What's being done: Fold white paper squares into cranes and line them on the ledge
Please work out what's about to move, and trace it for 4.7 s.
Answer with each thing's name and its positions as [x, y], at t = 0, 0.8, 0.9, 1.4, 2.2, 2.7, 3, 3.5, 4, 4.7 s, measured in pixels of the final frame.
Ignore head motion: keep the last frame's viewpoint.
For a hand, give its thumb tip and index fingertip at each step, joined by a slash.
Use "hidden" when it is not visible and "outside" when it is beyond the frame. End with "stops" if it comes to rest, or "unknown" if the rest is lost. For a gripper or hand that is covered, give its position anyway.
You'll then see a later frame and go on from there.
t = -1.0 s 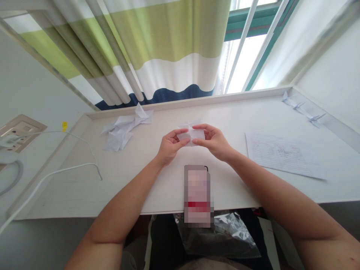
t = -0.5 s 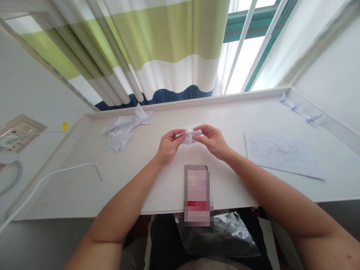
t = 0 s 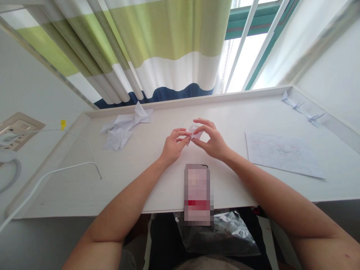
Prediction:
right hand: [192, 138]/[194, 137] [198, 136]/[191, 129] [196, 138]/[191, 131] [191, 139]/[193, 137] [190, 141]/[195, 139] [194, 139]/[192, 140] [195, 137]/[190, 135] [192, 139]/[189, 141] [193, 138]/[194, 130] [192, 137]/[197, 137]

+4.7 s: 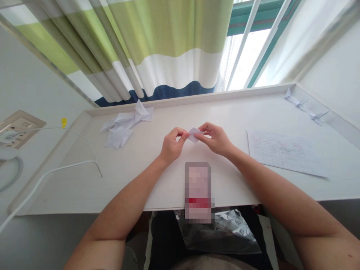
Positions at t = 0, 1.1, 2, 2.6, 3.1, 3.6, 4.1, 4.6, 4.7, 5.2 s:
left hand: [190, 133]/[187, 137] [193, 134]/[190, 139] [197, 139]/[193, 138] [201, 144]/[186, 139] [198, 139]/[183, 135] [195, 135]/[184, 132] [191, 133]/[194, 133] [194, 142]/[197, 139] [195, 142]/[197, 138] [194, 142]/[196, 143]
right hand: [193, 135]/[198, 135] [195, 132]/[197, 137] [194, 131]/[196, 138] [192, 132]/[197, 138] [195, 129]/[198, 134] [193, 133]/[199, 137] [201, 133]/[197, 131] [201, 138]/[196, 139] stops

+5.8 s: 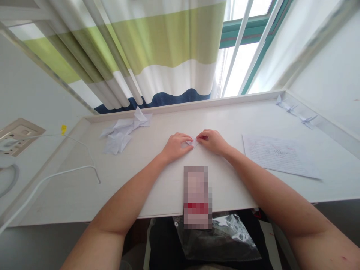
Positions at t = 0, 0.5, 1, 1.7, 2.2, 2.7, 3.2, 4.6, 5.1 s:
left hand: [192, 147]/[194, 143] [188, 138]/[188, 141] [190, 139]/[190, 138] [192, 139]/[193, 141] [192, 139]/[190, 141] [196, 141]/[194, 141] [199, 144]/[194, 145] [191, 147]/[194, 146] [191, 148]/[192, 148]
right hand: [199, 140]/[196, 142] [194, 143]/[193, 144] [195, 140]/[195, 144] [192, 140]/[196, 143] [192, 143]/[194, 143] [191, 141]/[197, 143] [194, 137]/[196, 140] [194, 147]/[192, 142] [195, 148]/[194, 147]

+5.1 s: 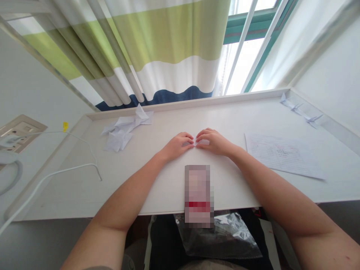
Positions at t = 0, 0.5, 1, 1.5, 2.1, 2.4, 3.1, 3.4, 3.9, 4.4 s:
left hand: [193, 146]/[194, 146] [194, 145]/[194, 147] [194, 145]/[193, 147] [192, 142]/[193, 142] [193, 143]/[193, 141] [189, 141]/[193, 141] [191, 142]/[193, 142] [194, 145]/[191, 144] [194, 146]/[192, 139] [194, 147]/[193, 143]
right hand: [196, 146]/[195, 146] [196, 143]/[196, 145] [196, 140]/[195, 143] [197, 137]/[196, 137] [199, 141]/[197, 142] [198, 144]/[196, 147] [206, 140]/[197, 139] [198, 141]/[197, 141] stops

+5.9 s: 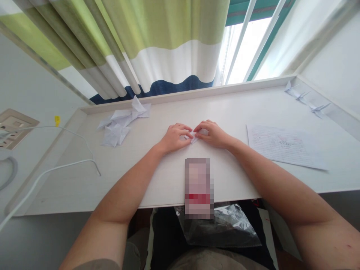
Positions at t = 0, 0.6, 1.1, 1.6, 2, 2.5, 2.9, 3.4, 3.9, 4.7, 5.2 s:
left hand: [190, 139]/[192, 141] [191, 144]/[190, 145] [190, 141]/[190, 144] [189, 139]/[189, 143] [190, 143]/[187, 145] [188, 139]/[187, 142] [187, 140]/[189, 133] [190, 140]/[188, 132] [192, 143]/[190, 136] [192, 142]/[191, 145] [190, 137]/[192, 140]

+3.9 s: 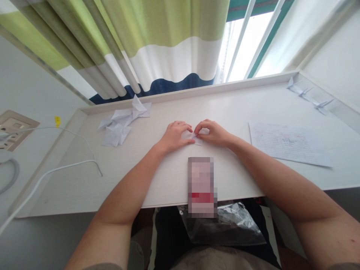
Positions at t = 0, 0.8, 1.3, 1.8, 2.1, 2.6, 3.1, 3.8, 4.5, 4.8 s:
small folded white paper: [196, 139] [197, 140] [196, 139] [197, 139] [196, 140] [197, 139] [198, 140] [198, 135] [195, 131] [197, 131]
left hand: [194, 142]/[192, 135] [194, 141]/[193, 144] [191, 135]/[194, 139] [193, 140]/[194, 141] [190, 138]/[195, 140] [194, 139]/[194, 140] [195, 139]/[198, 140] [196, 141]/[196, 138] [193, 123]/[192, 127] [200, 131]/[196, 128]
right hand: [197, 135]/[195, 136] [197, 139]/[197, 141] [198, 139]/[196, 141] [196, 138]/[197, 140] [197, 139]/[197, 140] [201, 139]/[199, 142] [198, 134]/[195, 133] [208, 130]/[198, 130] [197, 128]/[197, 126] [197, 129]/[196, 127]

